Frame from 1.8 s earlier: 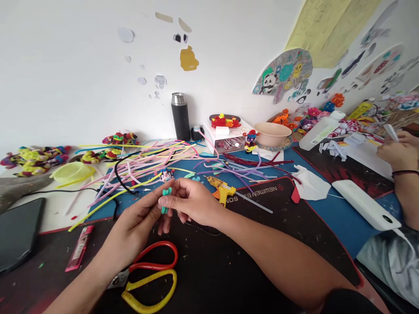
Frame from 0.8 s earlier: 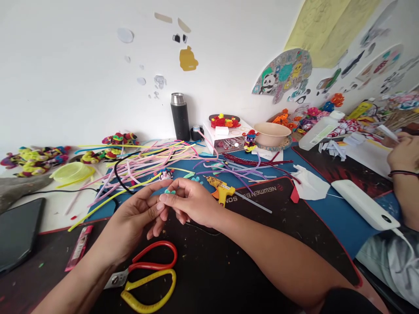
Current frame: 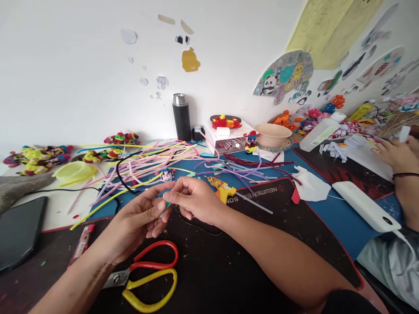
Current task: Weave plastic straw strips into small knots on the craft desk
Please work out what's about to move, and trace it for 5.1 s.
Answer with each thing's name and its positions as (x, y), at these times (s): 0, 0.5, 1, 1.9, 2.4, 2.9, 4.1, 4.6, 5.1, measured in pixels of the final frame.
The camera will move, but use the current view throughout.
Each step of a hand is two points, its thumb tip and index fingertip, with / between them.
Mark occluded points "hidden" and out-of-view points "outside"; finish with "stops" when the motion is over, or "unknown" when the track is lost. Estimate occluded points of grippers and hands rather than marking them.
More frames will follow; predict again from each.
left hand: (171, 201)/(179, 184) (170, 202)/(176, 185) (165, 194)/(169, 196) (164, 195)/(157, 211) (165, 194)/(156, 214) (163, 190)/(148, 216) (171, 194)/(160, 217) (170, 193)/(166, 214) (167, 193)/(153, 215)
right hand: (155, 199)/(175, 197) (154, 199)/(170, 204) (164, 187)/(179, 195) (158, 198)/(173, 204) (165, 191)/(181, 205) (164, 194)/(181, 207) (165, 193)/(183, 205) (167, 190)/(182, 204) (166, 190)/(177, 207)

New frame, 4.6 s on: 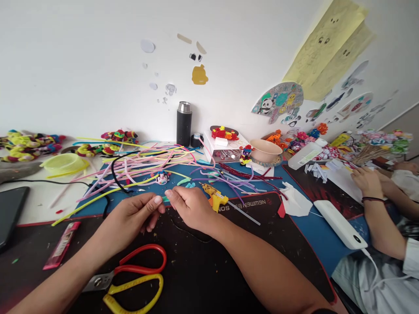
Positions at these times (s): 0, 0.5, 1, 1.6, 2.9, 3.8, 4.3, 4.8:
small folded mint-green pipe cleaner: (166, 200) (165, 198) (162, 197) (159, 190) (176, 188) (196, 183) (193, 187) hidden
left hand: (169, 195)/(161, 216) (166, 195)/(148, 216) (166, 195)/(152, 214) (161, 196)/(158, 203) (166, 195)/(160, 195) (184, 183)/(179, 187) (181, 188)/(180, 186) unknown
right hand: (165, 192)/(177, 207) (164, 193)/(172, 210) (164, 193)/(174, 210) (170, 182)/(169, 201) (181, 172)/(178, 189) (203, 152)/(196, 168) (201, 152)/(193, 170) (200, 154)/(195, 172)

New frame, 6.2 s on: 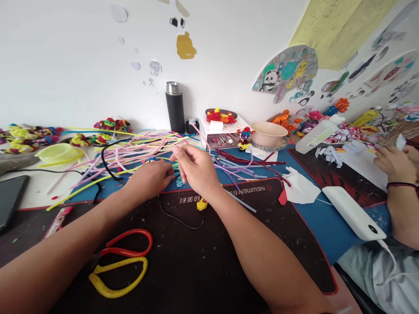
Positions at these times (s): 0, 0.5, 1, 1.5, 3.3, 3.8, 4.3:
left hand: (173, 174)/(173, 177) (179, 173)/(179, 178) (179, 177)/(184, 179) (130, 160)/(127, 162) (151, 153)/(151, 147) unknown
right hand: (169, 140)/(172, 161) (168, 142)/(171, 162) (163, 147)/(169, 165) (164, 151)/(167, 168) (130, 204)/(148, 205) (122, 218)/(148, 213) (124, 221)/(145, 212)

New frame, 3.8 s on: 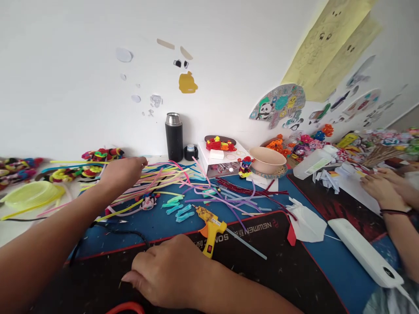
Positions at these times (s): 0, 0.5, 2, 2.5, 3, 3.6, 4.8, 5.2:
long light-blue pipe cleaner: hidden hidden hidden (121, 196) (125, 231) (137, 255) (115, 273) (110, 292)
right hand: (110, 291)/(142, 272) (111, 294)/(138, 270) (111, 294)/(135, 274) (132, 246)/(134, 249) (136, 233)/(147, 241) (138, 232)/(147, 245) (108, 286)/(128, 296) (112, 276)/(132, 279)

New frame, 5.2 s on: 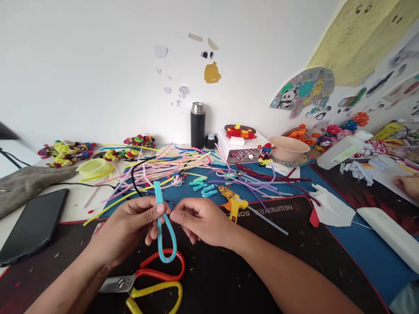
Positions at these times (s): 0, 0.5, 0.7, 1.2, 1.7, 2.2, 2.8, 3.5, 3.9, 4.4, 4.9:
long light-blue pipe cleaner: (164, 229) (175, 248) (175, 250) (177, 247) (176, 253) (179, 239) (192, 208) (194, 207) (193, 206) (194, 203) (195, 201)
left hand: (170, 208)/(165, 216) (189, 237)/(181, 235) (189, 236)/(181, 237) (189, 233)/(182, 236) (190, 235)/(183, 240) (188, 231)/(192, 233) (185, 221)/(182, 221) (184, 219)/(179, 228) (182, 219)/(176, 228) (180, 216)/(175, 224) (184, 220)/(177, 221)
right hand: (164, 219)/(175, 228) (170, 205)/(175, 214) (170, 205)/(176, 217) (171, 202)/(175, 216) (170, 205)/(173, 218) (179, 192)/(182, 207) (205, 169)/(202, 184) (208, 165)/(204, 181) stops

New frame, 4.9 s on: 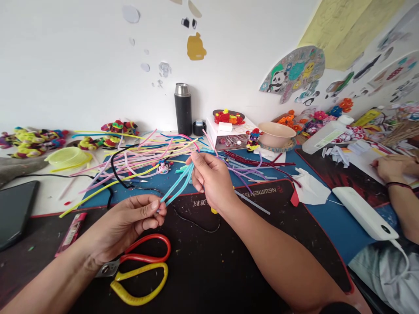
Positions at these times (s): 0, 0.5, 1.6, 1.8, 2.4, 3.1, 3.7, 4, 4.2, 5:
long light-blue pipe cleaner: (177, 187) (180, 188) (178, 193) (177, 205) (162, 209) (153, 208) (149, 212) (148, 215) (148, 215) (145, 204)
left hand: (164, 206)/(160, 207) (169, 209)/(165, 208) (173, 219)/(174, 214) (177, 224)/(180, 222) (163, 197)/(161, 204) (146, 185)/(148, 191) (139, 179)/(146, 184) (141, 183)/(146, 191) (139, 182)/(145, 191) (130, 178)/(131, 180)
right hand: (190, 147)/(188, 166) (190, 149)/(187, 165) (185, 154)/(182, 169) (175, 162)/(174, 178) (152, 183)/(156, 194) (138, 211)/(156, 221) (139, 214)/(157, 224) (137, 217)/(163, 225) (137, 217)/(163, 225) (138, 208)/(147, 222)

